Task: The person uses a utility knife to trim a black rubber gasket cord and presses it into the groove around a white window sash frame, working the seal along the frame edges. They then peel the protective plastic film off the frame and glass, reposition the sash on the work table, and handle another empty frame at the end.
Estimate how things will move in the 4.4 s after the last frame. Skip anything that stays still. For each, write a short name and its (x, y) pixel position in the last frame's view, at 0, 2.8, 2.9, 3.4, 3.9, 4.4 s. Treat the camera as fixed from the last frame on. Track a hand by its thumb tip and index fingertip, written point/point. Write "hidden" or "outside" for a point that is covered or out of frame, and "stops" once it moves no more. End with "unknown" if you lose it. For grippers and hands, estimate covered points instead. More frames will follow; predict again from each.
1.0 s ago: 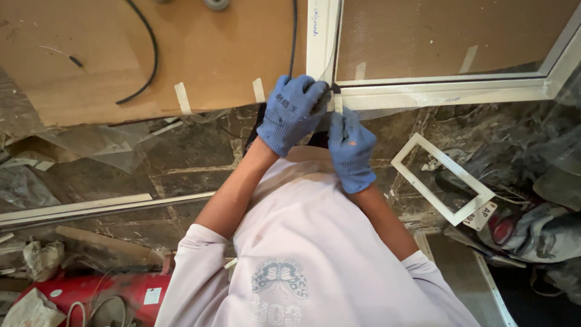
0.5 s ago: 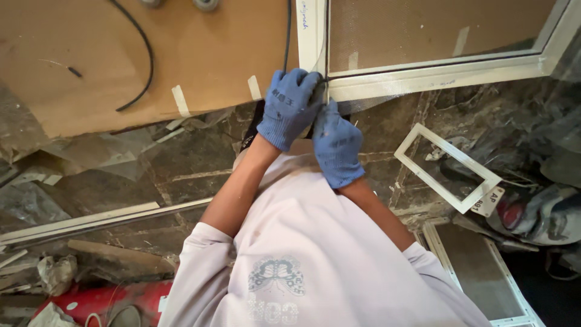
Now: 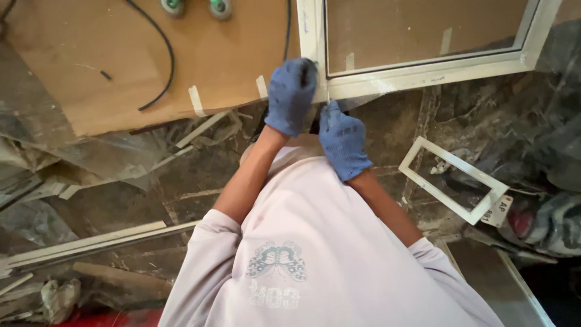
white window sash with mesh: (422, 27) outside outside outside outside outside
utility knife with pale handle: (328, 98) (243, 66) stops
green Y-shaped spline roller: (195, 5) outside (346, 11) (356, 48) (349, 45) (345, 37)
left hand: (312, 70)/(309, 66) (330, 82)/(327, 95) (325, 78)/(324, 93) (314, 69)/(279, 70) (313, 64)/(287, 58) (309, 62)/(287, 55)
right hand: (323, 110)/(328, 110) outside (336, 25)/(320, 7) (337, 60)/(331, 50) (328, 60)/(325, 55) (323, 56)/(325, 50)

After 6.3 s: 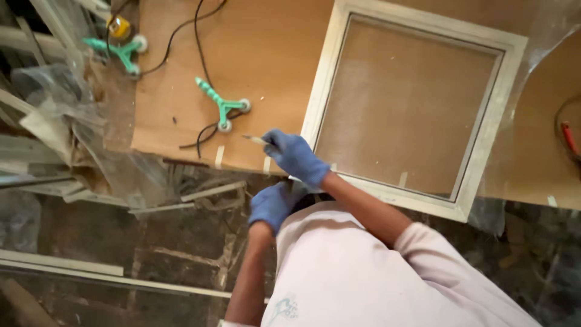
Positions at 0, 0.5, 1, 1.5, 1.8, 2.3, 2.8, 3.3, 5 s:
white window sash with mesh: (409, 109) (407, 111) (409, 101) (408, 104) (408, 102) (405, 103) (400, 118) (395, 131) (390, 140)
utility knife with pale handle: (260, 141) (358, 33) (352, 31) (348, 41) (348, 42) (339, 78) (328, 124) (333, 119) (326, 117)
left hand: (302, 190)/(290, 195) (345, 15)/(323, 16) (339, 15)/(340, 10) (334, 21)/(336, 14) (335, 18)/(336, 11) (335, 15)/(336, 13) unknown
right hand: (266, 147)/(268, 139) (358, 27)/(355, 39) (355, 21)/(357, 32) (349, 32)/(350, 43) (348, 34)/(349, 44) (340, 77)/(341, 87) (331, 124)/(330, 132) (334, 121)/(334, 123) (325, 119)/(327, 122)

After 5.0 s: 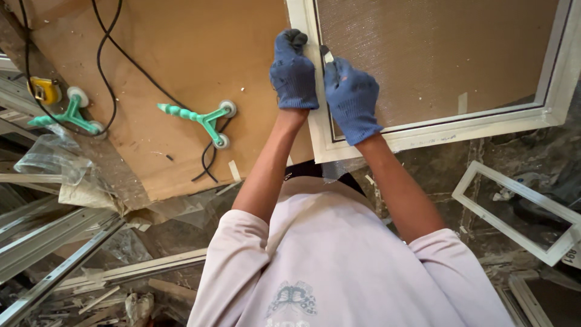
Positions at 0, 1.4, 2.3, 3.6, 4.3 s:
white window sash with mesh: (431, 50) hidden (435, 57) (441, 32) (434, 11)
utility knife with pale handle: (328, 57) (400, 177) (361, 150) (358, 149) (451, 121)
right hand: (329, 64)/(332, 64) (398, 185)/(398, 177) (363, 151)/(363, 148) (361, 149)/(359, 145) (453, 117)/(453, 109)

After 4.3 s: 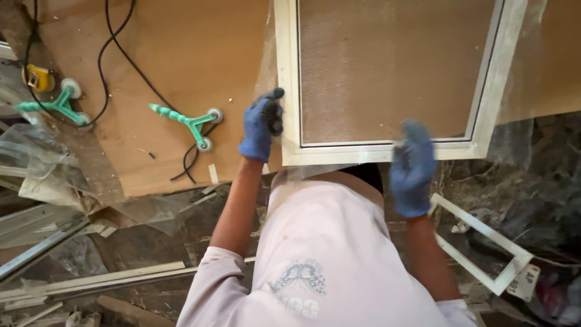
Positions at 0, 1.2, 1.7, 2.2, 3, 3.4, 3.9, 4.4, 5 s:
white window sash with mesh: (390, 59) (424, 23) (377, 34) (370, 24) (363, 19) stops
utility knife with pale handle: (399, 145) (503, 77) (425, 170) (266, 4) (254, 18) stops
translucent mesh strip: hidden hidden (254, 93) (269, 93) (266, 70) (261, 60) (259, 59) (256, 55) (259, 54)
left hand: (270, 102)/(280, 93) (279, 77)/(287, 91) (229, 5)/(213, 10) (220, 1)/(218, 7) (228, 15)/(222, 16) (231, 22)/(225, 17) (232, 7)/(223, 9) (223, 5)/(211, 5) (233, 19)/(229, 27)
right hand: (401, 142)/(402, 136) (505, 78)/(495, 83) (428, 170)/(419, 179) (271, 8)/(271, 19) (254, 21)/(258, 22) (251, 22)/(256, 22) (250, 25)/(254, 25) (255, 23)/(259, 23) (255, 25)/(261, 30)

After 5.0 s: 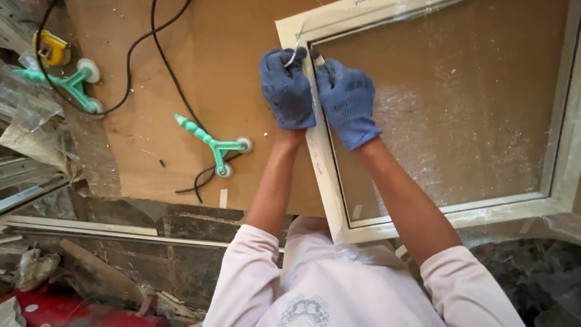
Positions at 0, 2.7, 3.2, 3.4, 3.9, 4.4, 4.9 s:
white window sash with mesh: (440, 111) (434, 160) (439, 98) (440, 113) (413, 115) (410, 88) (398, 79)
utility knife with pale handle: (319, 60) hidden hidden hidden (472, 259) (385, 238) (397, 267)
translucent mesh strip: (311, 91) hidden (279, 175) (229, 176) (163, 154) (233, 199) (236, 213)
right hand: (320, 67)/(324, 71) (387, 254)/(390, 252) (380, 215)/(383, 215) (372, 231)/(376, 228) (464, 261)/(463, 254) (395, 238)/(391, 234) (409, 262)/(403, 255)

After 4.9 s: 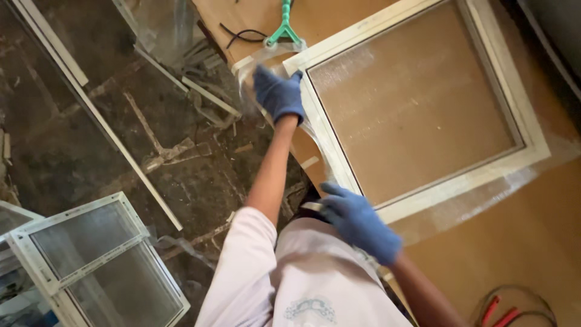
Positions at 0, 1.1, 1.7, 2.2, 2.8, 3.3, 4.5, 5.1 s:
utility knife with pale handle: (313, 207) (315, 84) stops
translucent mesh strip: (247, 77) (274, 92) (266, 80) (271, 86) (273, 90) (272, 90) (268, 98) (270, 103)
left hand: (298, 67)/(263, 62) (294, 82)/(271, 67) (294, 73)/(288, 74) (292, 78)/(292, 76) (292, 80)/(291, 79) (292, 87)/(292, 78) (282, 77)/(279, 85) (287, 89)/(279, 91)
right hand: (326, 208)/(325, 202) (317, 86)/(318, 88) (316, 86)/(319, 91) (316, 84)/(319, 90) (315, 86)/(317, 90) stops

